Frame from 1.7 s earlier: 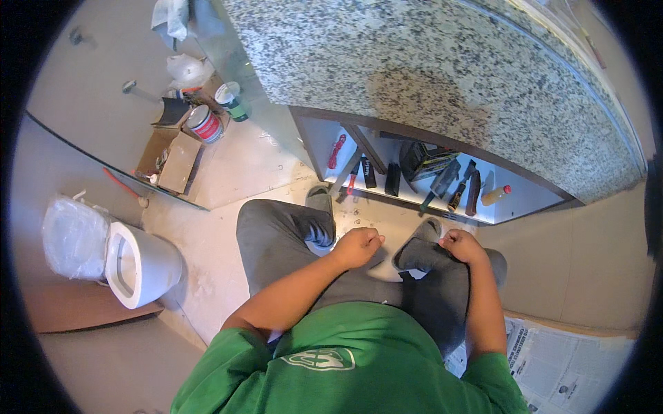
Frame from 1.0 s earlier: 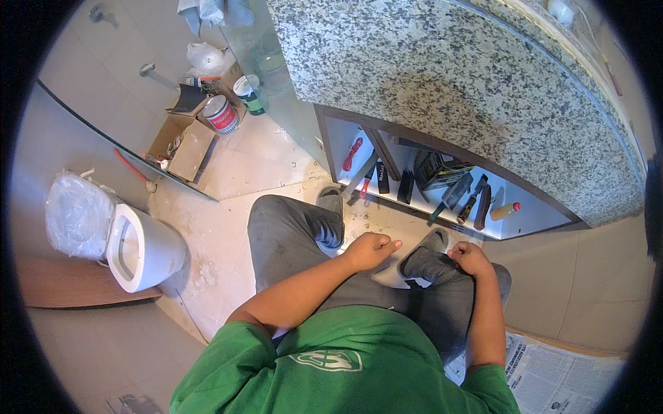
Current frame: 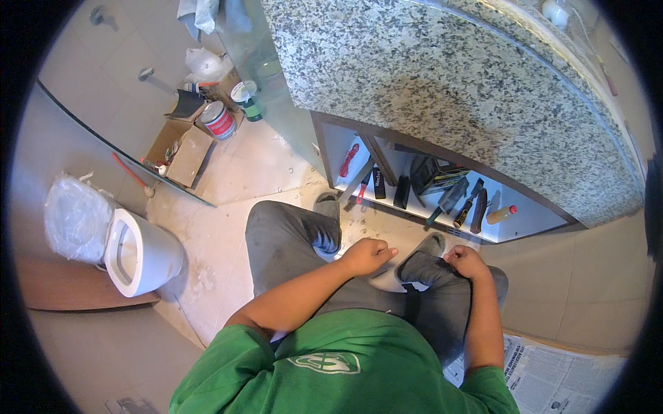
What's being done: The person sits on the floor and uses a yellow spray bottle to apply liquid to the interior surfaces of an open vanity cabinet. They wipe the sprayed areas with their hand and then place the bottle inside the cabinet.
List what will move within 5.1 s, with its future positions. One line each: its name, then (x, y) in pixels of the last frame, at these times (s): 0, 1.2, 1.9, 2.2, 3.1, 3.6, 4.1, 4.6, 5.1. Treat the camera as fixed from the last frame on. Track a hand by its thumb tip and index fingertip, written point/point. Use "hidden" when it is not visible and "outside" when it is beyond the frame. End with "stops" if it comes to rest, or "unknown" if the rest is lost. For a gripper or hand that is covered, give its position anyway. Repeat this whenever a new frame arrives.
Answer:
left hand: (396, 252)/(376, 259) (368, 287)/(415, 270) (372, 280)/(396, 259) (370, 320)/(390, 294) (533, 389)/(512, 371) unknown

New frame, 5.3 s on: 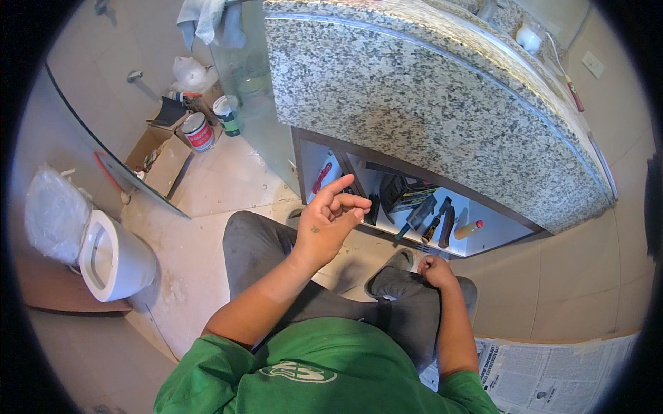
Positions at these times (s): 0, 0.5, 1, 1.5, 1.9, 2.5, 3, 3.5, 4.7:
left hand: (359, 212)/(350, 178) (354, 214)/(358, 202) (363, 232)/(366, 205) (368, 239)/(375, 224) (362, 238)/(366, 215) (310, 209)/(351, 190) (336, 236)/(370, 210) (350, 240)/(370, 200) (400, 259)/(385, 200)
right hand: (422, 271)/(421, 269) (422, 271)/(421, 272) (420, 270)/(423, 271) (422, 270)/(425, 271) (421, 269)/(424, 271) (379, 235)/(381, 213) (386, 211)/(376, 217) (387, 211)/(364, 211) (406, 191)/(384, 190)

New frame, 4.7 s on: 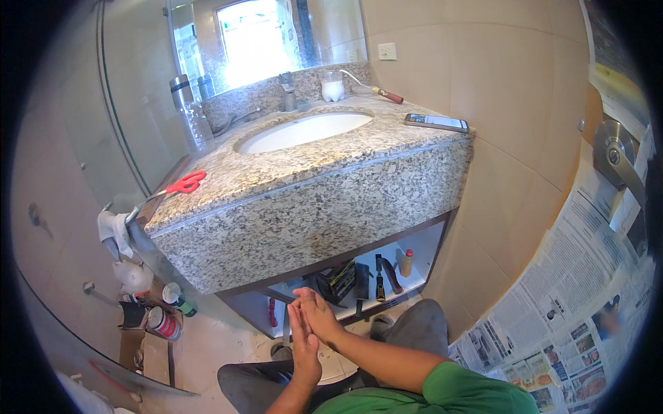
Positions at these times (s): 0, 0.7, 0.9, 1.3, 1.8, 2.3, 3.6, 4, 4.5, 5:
left hand: (311, 336)/(288, 305) (325, 333)/(295, 305) (336, 342)/(304, 313) (300, 326)/(307, 306) (305, 327)/(321, 310) (301, 321)/(322, 306) (302, 332)/(311, 331) (277, 301)/(288, 317) (280, 295)/(291, 312) (301, 340)/(298, 336)
right hand: (304, 289)/(295, 297) (303, 284)/(298, 291) (317, 275)/(309, 285) (299, 304)/(293, 282) (322, 291)/(315, 274) (315, 317)/(302, 298) (355, 342)/(358, 334) (353, 344)/(359, 341) stops

